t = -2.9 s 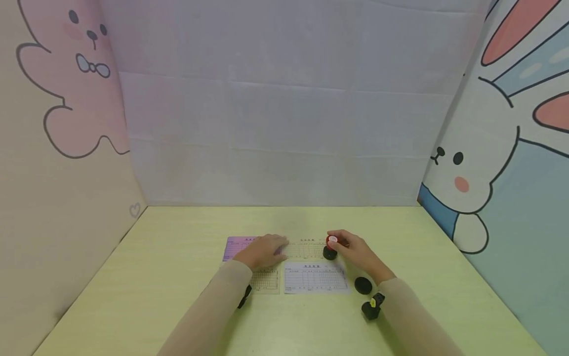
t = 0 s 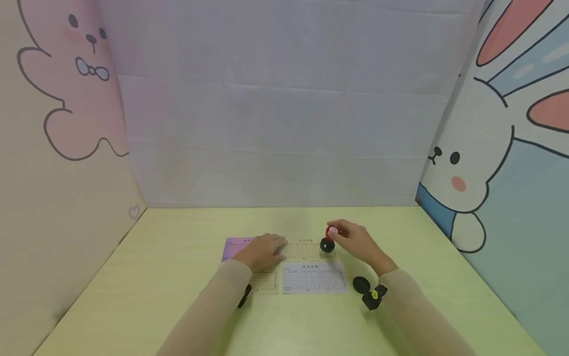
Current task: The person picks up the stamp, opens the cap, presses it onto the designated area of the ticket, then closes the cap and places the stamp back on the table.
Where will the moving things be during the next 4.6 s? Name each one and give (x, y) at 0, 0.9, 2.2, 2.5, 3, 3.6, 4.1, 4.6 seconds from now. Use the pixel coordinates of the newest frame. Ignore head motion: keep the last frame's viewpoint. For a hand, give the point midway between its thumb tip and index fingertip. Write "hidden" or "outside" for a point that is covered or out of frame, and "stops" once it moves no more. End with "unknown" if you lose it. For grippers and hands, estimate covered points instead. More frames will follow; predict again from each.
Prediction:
red-handled stamp with black base: (329, 239) (328, 238) (304, 251) (301, 253) (298, 256) (283, 262) (270, 271) (266, 275)
left hand: (284, 249) (279, 243) (226, 269) (219, 275) stops
right hand: (326, 229) (325, 228) (299, 241) (296, 243) (293, 246) (277, 254) (264, 263) (256, 269)

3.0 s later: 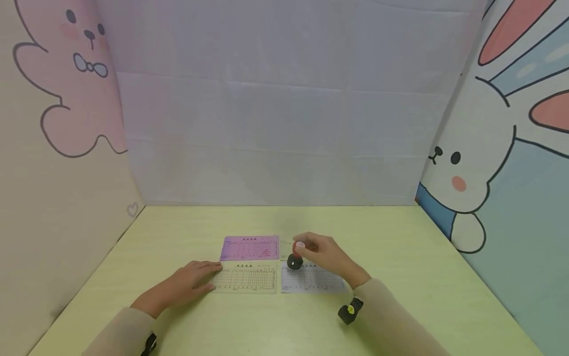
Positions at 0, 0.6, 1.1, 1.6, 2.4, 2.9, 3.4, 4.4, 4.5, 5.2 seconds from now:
red-handled stamp with black base: (297, 255) (282, 262) (269, 270) (264, 274) stops
right hand: (292, 246) (276, 254) (262, 262) (255, 268) stops

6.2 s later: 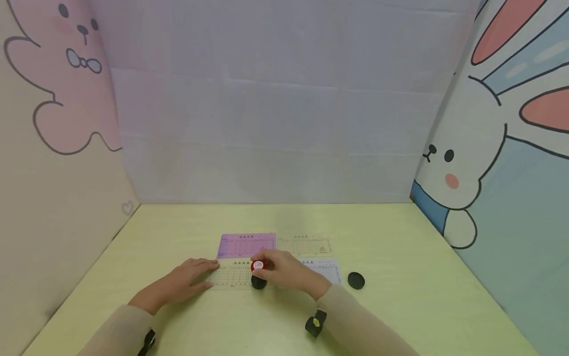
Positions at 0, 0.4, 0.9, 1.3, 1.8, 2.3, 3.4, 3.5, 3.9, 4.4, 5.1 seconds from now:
red-handled stamp with black base: (259, 274) (258, 274) (262, 271) (271, 266) (281, 263) (299, 263) (327, 266) (329, 265) (335, 266) (336, 267) (330, 269)
right hand: (251, 269) (251, 269) (255, 263) (264, 257) (275, 255) (292, 256) (322, 258) (324, 258) (331, 258) (332, 258) (324, 262)

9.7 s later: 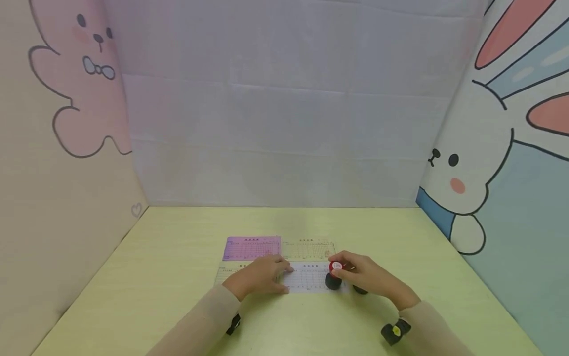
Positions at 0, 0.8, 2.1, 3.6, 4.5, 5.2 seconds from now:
red-handled stamp with black base: (334, 275) (337, 272) (357, 269) (381, 269) (382, 269) (375, 267)
round black stamp cap: (360, 290) (360, 290) (360, 290) (360, 290) (360, 287) (354, 276)
left hand: (289, 282) (288, 284) (307, 279) (363, 287) (363, 288) (358, 279)
right hand: (329, 268) (332, 265) (358, 264) (386, 257) (388, 257) (383, 256)

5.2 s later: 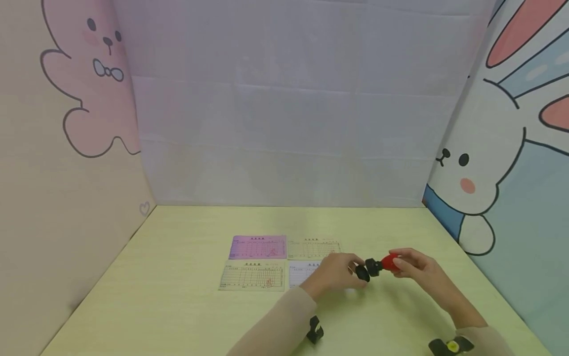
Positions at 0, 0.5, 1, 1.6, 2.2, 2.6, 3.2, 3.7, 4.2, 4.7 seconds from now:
red-handled stamp with black base: (382, 265) (375, 264) (365, 264) (352, 266) (346, 265) (341, 262) (338, 262) (338, 261) (337, 260) (346, 257)
round black stamp cap: (362, 272) (351, 264) (342, 264) (334, 266) (330, 262) (325, 259) (321, 259) (321, 258) (321, 258) (332, 261)
left hand: (365, 276) (355, 267) (346, 267) (338, 267) (334, 262) (328, 259) (324, 259) (325, 258) (325, 258) (316, 255)
right hand: (391, 254) (384, 256) (373, 259) (361, 261) (354, 260) (349, 259) (345, 259) (345, 256) (345, 254) (353, 250)

